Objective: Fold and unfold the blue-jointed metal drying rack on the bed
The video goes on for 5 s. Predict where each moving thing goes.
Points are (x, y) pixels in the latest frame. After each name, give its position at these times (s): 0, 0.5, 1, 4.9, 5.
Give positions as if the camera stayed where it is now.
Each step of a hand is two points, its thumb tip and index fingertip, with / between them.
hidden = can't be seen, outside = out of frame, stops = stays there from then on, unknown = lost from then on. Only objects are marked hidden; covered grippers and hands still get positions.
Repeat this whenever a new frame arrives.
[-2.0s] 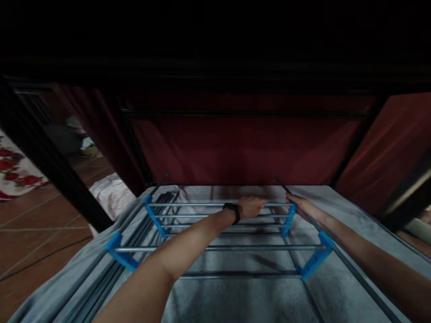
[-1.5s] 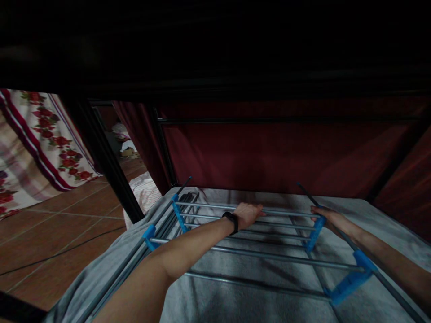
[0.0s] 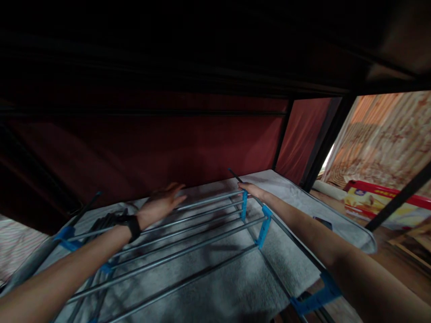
blue-jointed metal drying rack: (182, 247) (188, 248) (186, 249) (192, 246) (193, 246)
left hand: (182, 195)/(183, 188) (75, 224)/(83, 233) (89, 225)/(88, 216) (75, 225)/(83, 236) (83, 225)/(87, 232)
right hand: (236, 182)/(237, 188) (241, 191)/(244, 189) (237, 188)/(242, 189) (234, 195)/(234, 197) (233, 195)/(234, 197)

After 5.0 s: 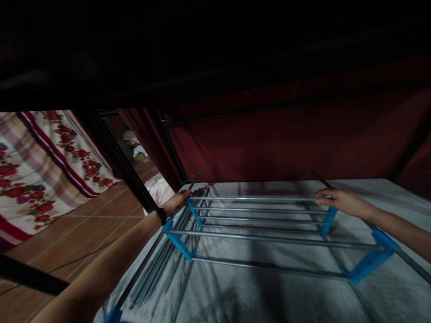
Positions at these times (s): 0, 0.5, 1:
right hand: (313, 197)/(313, 200) (316, 201)/(314, 200) (311, 196)/(306, 193)

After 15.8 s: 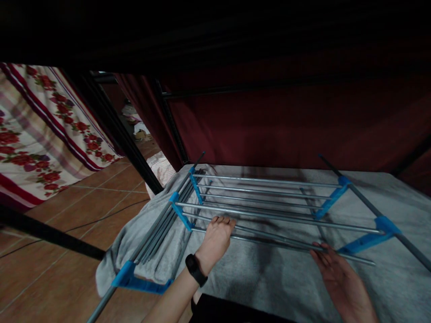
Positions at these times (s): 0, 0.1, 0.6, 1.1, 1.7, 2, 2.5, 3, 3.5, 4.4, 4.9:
blue-jointed metal drying rack: (263, 214) (263, 214) (263, 214) (263, 214) (263, 214) (263, 214) (267, 202) (264, 203) (261, 204) (254, 209) (258, 209)
loose gray metal rod: (283, 239) (283, 238) (250, 226) (243, 222) (248, 223) (248, 218) (251, 219) (252, 220) (252, 221) (249, 226) (283, 265)
left hand: (224, 231)/(233, 229) (224, 231)/(234, 229) (238, 225)/(245, 219) (300, 232)/(310, 226) (351, 244)/(349, 240) (354, 245)/(351, 243) (352, 240)/(349, 241) (347, 238)/(350, 240) (345, 238)/(351, 229) (345, 243)/(345, 240) (328, 238)/(342, 239)
right hand: (328, 253)/(326, 250) (328, 252)/(326, 248) (326, 242)/(323, 243) (326, 235)/(320, 233) (341, 245)/(307, 231) (354, 254)/(344, 251) (352, 240)/(350, 228) (348, 242)/(345, 231) (347, 242)/(344, 228) (343, 242)/(346, 227) (357, 232)/(361, 221)

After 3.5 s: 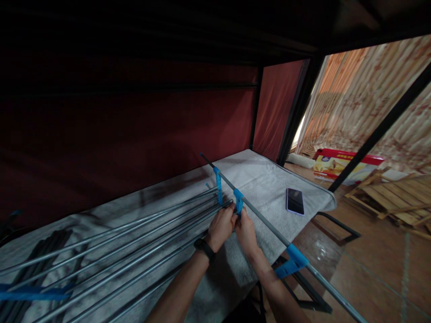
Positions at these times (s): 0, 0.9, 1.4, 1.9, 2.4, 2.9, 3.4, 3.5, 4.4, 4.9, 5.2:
blue-jointed metal drying rack: (152, 244) (146, 255) (144, 257) (144, 255) (146, 253) (147, 252) (148, 253) (148, 253) (149, 253) (143, 259) (143, 259)
loose gray metal rod: (155, 267) (150, 280) (199, 289) stops
left hand: (234, 216)/(236, 206) (232, 223)/(233, 220) (222, 229)/(230, 222) (226, 218)/(232, 208) (230, 203)/(233, 204) (232, 204)/(234, 205) (231, 205)/(234, 207) (231, 205)/(235, 207) (220, 194)/(222, 191) (193, 205)/(198, 204) (191, 201)/(199, 198)
right hand: (237, 218)/(232, 209) (234, 220)/(233, 207) (235, 210)/(235, 199) (234, 205)/(234, 203) (235, 204)/(231, 203) (236, 205)/(232, 205) (235, 205)/(233, 207) (235, 205)/(232, 206) (236, 215)/(239, 200) (216, 167)/(210, 158) (200, 144)/(196, 143)

